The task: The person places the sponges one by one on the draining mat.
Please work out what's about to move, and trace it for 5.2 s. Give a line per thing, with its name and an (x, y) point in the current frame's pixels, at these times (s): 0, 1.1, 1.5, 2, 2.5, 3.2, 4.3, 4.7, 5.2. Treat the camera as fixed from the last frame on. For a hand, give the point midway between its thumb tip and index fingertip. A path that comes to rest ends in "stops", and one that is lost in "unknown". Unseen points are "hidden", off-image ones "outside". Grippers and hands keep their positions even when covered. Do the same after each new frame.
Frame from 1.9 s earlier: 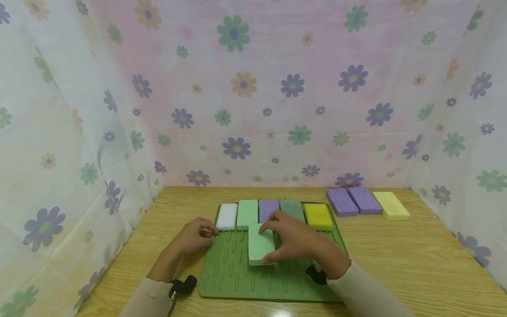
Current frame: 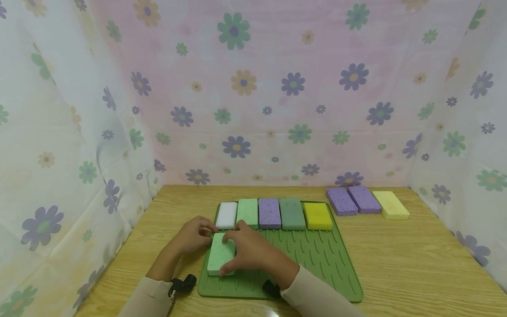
pale yellow sponge: (391, 204) (391, 204) (391, 204) (391, 204) (391, 204) (391, 204) (391, 202) (394, 198) (395, 190)
right hand: (224, 260) (236, 250) (260, 236) (291, 222) (326, 206) (375, 196) (399, 207) (402, 202) (401, 195)

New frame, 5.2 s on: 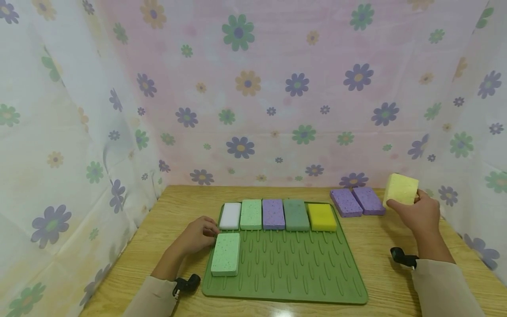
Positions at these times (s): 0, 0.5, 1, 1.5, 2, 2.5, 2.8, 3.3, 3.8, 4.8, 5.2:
pale yellow sponge: (401, 191) (389, 186) (366, 187) (347, 192) (329, 203) (313, 212) (304, 219) (291, 229) (274, 241) (255, 252) (253, 253)
right hand: (407, 196) (396, 191) (380, 179) (363, 185) (342, 195) (326, 203) (315, 209) (302, 218) (285, 231) (266, 242) (264, 243)

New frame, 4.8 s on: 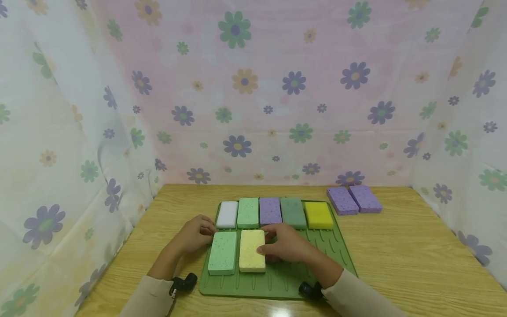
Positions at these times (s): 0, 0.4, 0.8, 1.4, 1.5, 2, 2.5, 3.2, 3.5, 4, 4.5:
right hand: (263, 241) (261, 242) (261, 242) (261, 243) (261, 242) (264, 238) (276, 227) (310, 197) (326, 191) (348, 189) (363, 194)

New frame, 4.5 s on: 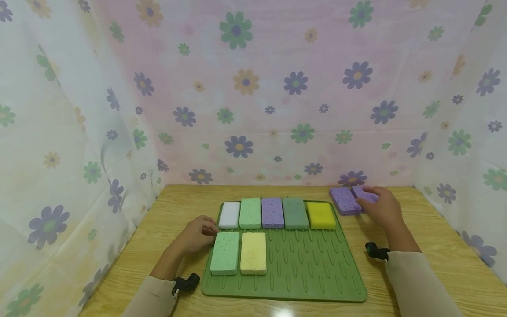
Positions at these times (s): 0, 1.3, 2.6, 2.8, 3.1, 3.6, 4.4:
purple sponge: (367, 196) (376, 203) (380, 208) (380, 207) (378, 205) (369, 200) (333, 203)
right hand: (365, 194) (380, 210) (392, 207) (391, 206) (389, 204) (376, 201) (344, 205)

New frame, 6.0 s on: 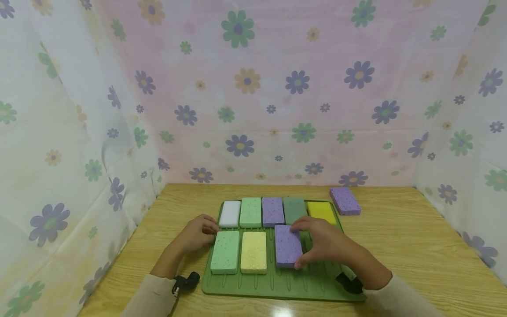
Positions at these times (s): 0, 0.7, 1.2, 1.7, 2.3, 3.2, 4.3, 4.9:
purple sponge: (345, 201) (345, 201) (345, 201) (345, 201) (345, 201) (345, 201) (346, 201) (354, 213)
right hand: (297, 249) (290, 255) (289, 255) (289, 255) (300, 239) (325, 211) (348, 209) (361, 215)

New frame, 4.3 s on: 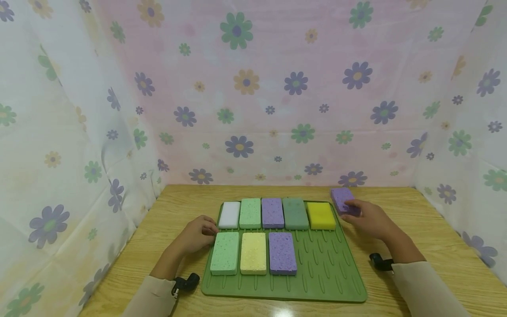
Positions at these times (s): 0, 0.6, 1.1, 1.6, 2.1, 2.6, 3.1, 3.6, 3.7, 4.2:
purple sponge: (345, 201) (353, 213) (358, 224) (359, 222) (356, 220) (345, 222) (325, 235) (314, 249) (314, 250) hidden
right hand: (348, 210) (360, 215) (362, 221) (362, 219) (358, 216) (346, 218) (326, 234) (315, 248) (314, 249) unknown

